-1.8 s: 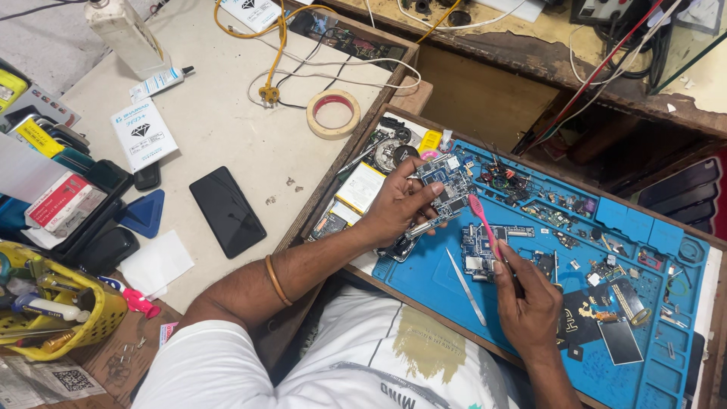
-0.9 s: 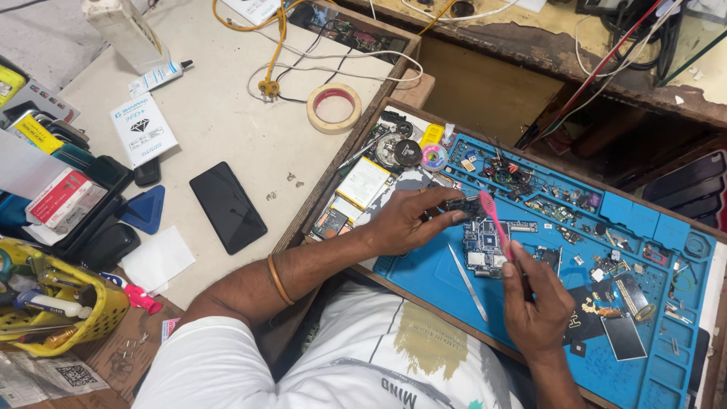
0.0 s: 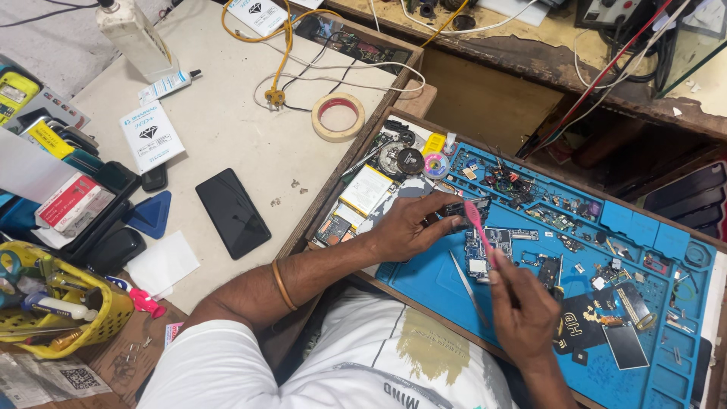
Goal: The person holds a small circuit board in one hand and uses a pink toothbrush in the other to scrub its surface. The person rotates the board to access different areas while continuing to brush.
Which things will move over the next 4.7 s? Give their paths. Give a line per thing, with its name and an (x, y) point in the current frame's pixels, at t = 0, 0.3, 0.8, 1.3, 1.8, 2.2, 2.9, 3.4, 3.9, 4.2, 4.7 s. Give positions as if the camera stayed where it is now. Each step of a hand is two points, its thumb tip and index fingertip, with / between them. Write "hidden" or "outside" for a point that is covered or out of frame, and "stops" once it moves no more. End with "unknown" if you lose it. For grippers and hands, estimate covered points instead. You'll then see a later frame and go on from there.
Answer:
blue circuit board: (459, 211) (460, 210) (456, 207) (464, 213) (480, 240) (483, 244) (491, 245) (490, 219) (491, 223) (493, 227) (479, 240)
pink toothbrush: (486, 243) (484, 245) (485, 244) (526, 230) (496, 222) (511, 225) (527, 229) (524, 230) (543, 231) (549, 231) (523, 236)
left hand: (457, 223)/(463, 201) (456, 221)/(463, 199) (453, 218)/(458, 197) (455, 215)/(456, 202) (466, 242)/(467, 232) (456, 215)/(467, 230) (461, 229)/(471, 222) (454, 209)/(456, 204) (453, 217)/(455, 212) (459, 229)/(460, 218) (461, 262)/(482, 209)
right hand: (493, 274)/(498, 250) (490, 275)/(496, 250) (495, 276)/(498, 252) (517, 269)/(518, 250) (497, 271)/(490, 271) (509, 270)/(501, 269) (526, 265)/(517, 267) (515, 265)/(512, 263) (512, 268)/(523, 258) (524, 265)/(534, 253) (512, 274)/(509, 265)

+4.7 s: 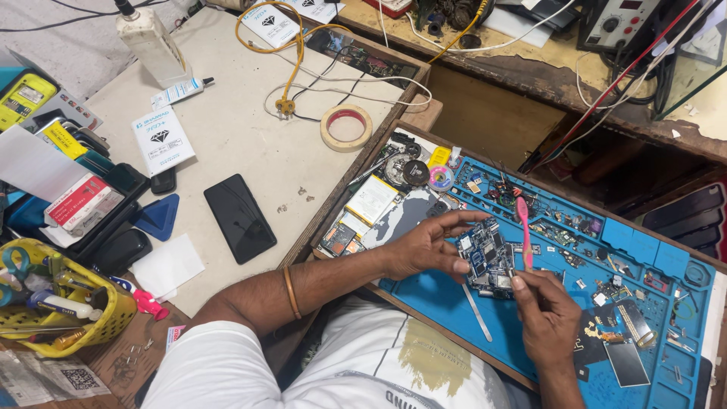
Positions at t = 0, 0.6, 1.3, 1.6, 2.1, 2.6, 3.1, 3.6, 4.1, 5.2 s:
blue circuit board: (484, 247) (477, 247) (474, 251) (472, 251) (475, 254) (475, 258) (470, 246) (458, 221) (463, 232) (482, 234)
pink toothbrush: (527, 244) (509, 247) (504, 249) (504, 249) (505, 249) (500, 249) (501, 248) (509, 246) (495, 246) (495, 210)
left hand: (466, 267)/(488, 216) (463, 265)/(493, 218) (460, 269)/(492, 225) (462, 271)/(492, 225) (462, 276)/(492, 229) (464, 284)/(493, 231) (459, 259)/(488, 222) (446, 210)/(477, 207) (445, 227)/(486, 217) (457, 208)/(478, 197)
right hand: (516, 282)/(513, 273) (502, 284)/(498, 276) (497, 285)/(497, 278) (495, 285)/(498, 279) (494, 286)/(498, 282) (491, 290)/(495, 281) (491, 288)/(494, 277) (506, 287)/(495, 274) (496, 285)/(487, 276) (507, 285)/(494, 287)

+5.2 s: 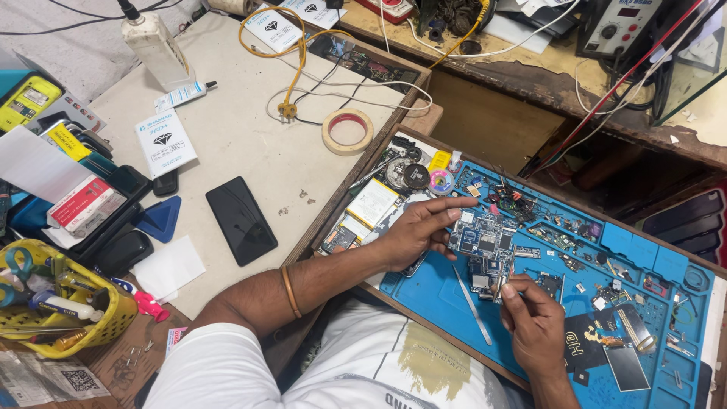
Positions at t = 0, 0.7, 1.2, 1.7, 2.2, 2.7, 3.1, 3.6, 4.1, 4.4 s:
blue circuit board: (483, 237) (485, 238) (491, 234) (493, 238) (480, 242) (473, 249) (472, 250) (472, 251) (469, 252) (465, 253)
pink toothbrush: (495, 214) (498, 213) (535, 245) (536, 246) (513, 247) (500, 250) (498, 251) (495, 252) (493, 253) (489, 255)
left hand: (458, 211)/(478, 201) (461, 220)/(477, 206) (459, 222)/(473, 207) (463, 234)/(474, 215) (463, 246)/(481, 210) (452, 250)/(491, 224) (453, 252)/(489, 227) (453, 253)/(490, 229) (452, 255)/(488, 232) (453, 259)/(489, 236)
right hand: (508, 289)/(495, 290) (514, 284)/(500, 286) (512, 279)/(519, 273) (519, 278)/(522, 272) (506, 283)/(498, 278) (498, 289)/(489, 283) (495, 290)/(487, 286) (493, 291)/(485, 286) stops

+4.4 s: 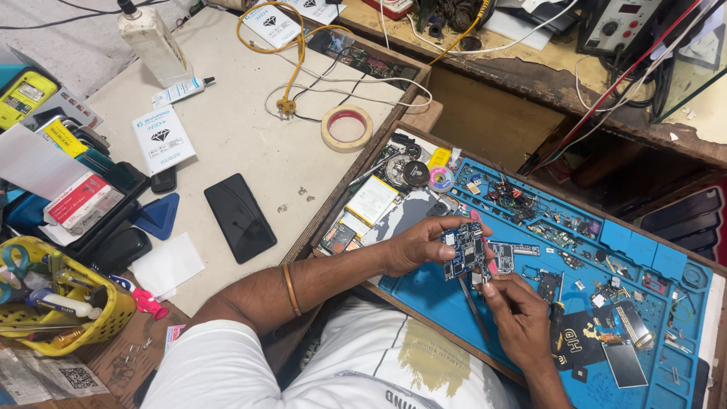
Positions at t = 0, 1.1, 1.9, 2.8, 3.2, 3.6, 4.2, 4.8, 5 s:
blue circuit board: (465, 250) (481, 253) (486, 244) (492, 240) (493, 241) (493, 242) (492, 240) (487, 234) (487, 236)
pink toothbrush: (488, 251) (492, 225) (506, 222) (511, 219) (510, 218) (509, 219) (507, 218) (527, 244) (530, 244)
left hand: (452, 255)/(488, 233) (463, 243)/(471, 263) (456, 214)/(471, 231) (460, 228)/(470, 235) (463, 233)/(469, 244) (463, 235)/(466, 246) (463, 233)/(462, 243) stops
right hand: (488, 288)/(481, 286) (494, 285)/(487, 290) (505, 281)/(497, 286) (510, 278)/(501, 282) (510, 278)/(503, 283) (510, 279)/(501, 284) (508, 279)/(499, 284) (506, 277)/(508, 272) (511, 275)/(513, 269)

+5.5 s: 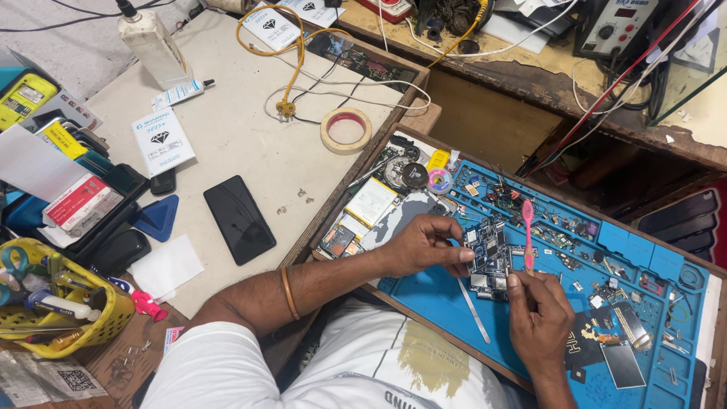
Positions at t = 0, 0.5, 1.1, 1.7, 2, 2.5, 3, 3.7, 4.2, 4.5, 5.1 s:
pink toothbrush: (528, 245) (528, 245) (526, 246) (527, 246) (526, 246) (524, 247) (524, 246) (525, 247) (535, 245) (520, 252) (499, 214)
left hand: (466, 255)/(460, 251) (465, 254)/(461, 252) (466, 257)/(462, 255) (465, 260)/(459, 256) (465, 265)/(459, 260) (466, 269)/(462, 264) (465, 270)/(463, 266) (466, 267)/(463, 265) (463, 244)/(459, 249) (458, 231)/(457, 238) (460, 234)/(460, 241)
right hand: (511, 279)/(515, 272) (512, 279)/(515, 272) (509, 279)/(511, 273) (510, 279)/(512, 272) (510, 279)/(511, 272) (509, 280)/(510, 272) (509, 279)/(510, 271) (509, 279)/(510, 272) (518, 278)/(520, 276) (513, 284)/(506, 284) (514, 284)/(500, 289)

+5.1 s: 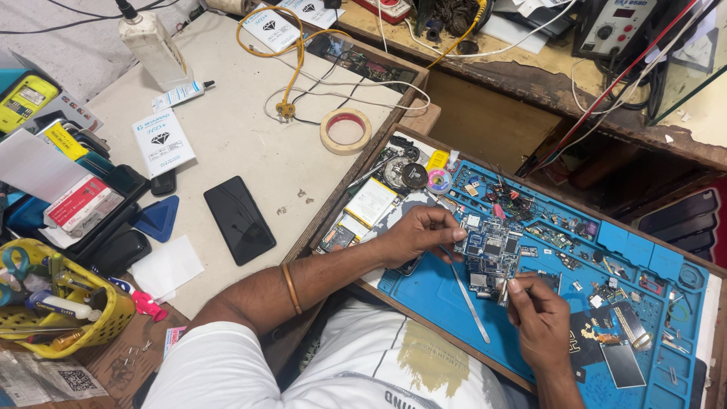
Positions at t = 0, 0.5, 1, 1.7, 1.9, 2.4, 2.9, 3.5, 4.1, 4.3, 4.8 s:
pink toothbrush: (499, 214) (496, 213) (502, 214) (520, 247) (524, 246) (524, 246) (523, 245) (519, 245) (523, 243) (512, 246) (512, 262)
left hand: (460, 233)/(460, 240) (458, 224)/(457, 236) (459, 231)/(461, 237) (459, 230)/(458, 236) (458, 237)/(454, 242) (458, 250)/(454, 248) (460, 247)/(455, 247) (461, 252)/(469, 236) (463, 251)/(482, 219) (460, 248)/(484, 220) (462, 223)/(466, 224)
right hand: (514, 284)/(500, 288) (511, 284)/(499, 290) (514, 284)/(501, 289) (505, 283)/(505, 282) (511, 281)/(509, 278) (510, 280)/(509, 275) (509, 279)/(508, 276) (507, 280)/(505, 277) (510, 278)/(509, 275) (503, 282)/(501, 281) (495, 284)/(497, 284)

